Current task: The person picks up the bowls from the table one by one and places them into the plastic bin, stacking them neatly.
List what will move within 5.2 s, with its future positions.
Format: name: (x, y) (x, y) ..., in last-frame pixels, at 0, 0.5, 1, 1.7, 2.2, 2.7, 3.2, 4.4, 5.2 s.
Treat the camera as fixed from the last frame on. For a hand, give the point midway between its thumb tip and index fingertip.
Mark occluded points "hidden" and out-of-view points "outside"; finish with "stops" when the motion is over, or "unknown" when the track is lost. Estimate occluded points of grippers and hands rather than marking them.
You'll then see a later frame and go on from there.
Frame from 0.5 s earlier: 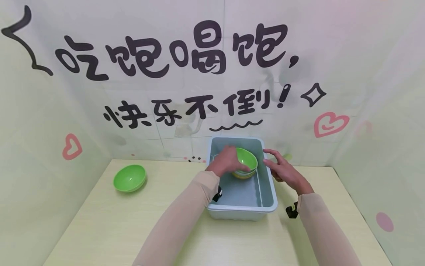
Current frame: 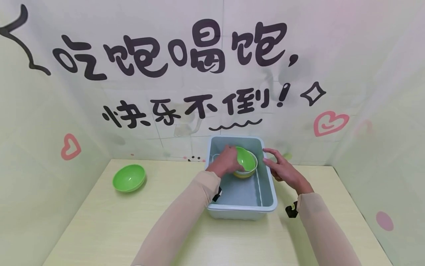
left hand: (235, 163) (232, 165) (232, 165) (233, 141) (227, 131) (217, 127) (198, 131) (149, 150) (126, 166)

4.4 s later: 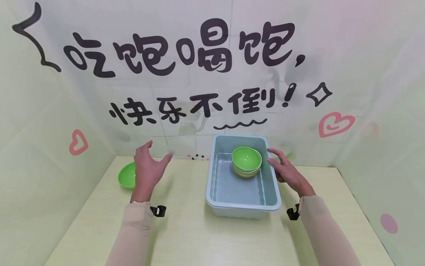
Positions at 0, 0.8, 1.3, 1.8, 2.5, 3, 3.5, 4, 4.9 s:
green plastic bowl: (132, 175) (136, 172) (136, 172) (135, 173) (135, 173) (135, 173) (137, 166) (140, 157) (151, 147)
left hand: (155, 148) (132, 163) (129, 170) (129, 172) (128, 174) (128, 174) (129, 167) (132, 157) (142, 146)

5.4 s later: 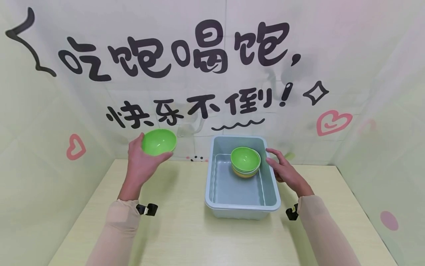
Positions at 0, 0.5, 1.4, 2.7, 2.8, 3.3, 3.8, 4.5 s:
green plastic bowl: (159, 143) (171, 135) (198, 123) (223, 120) (225, 120) (238, 126) (245, 135) (246, 144)
left hand: (150, 142) (164, 134) (190, 123) (214, 119) (217, 120) (228, 126) (236, 135) (240, 148)

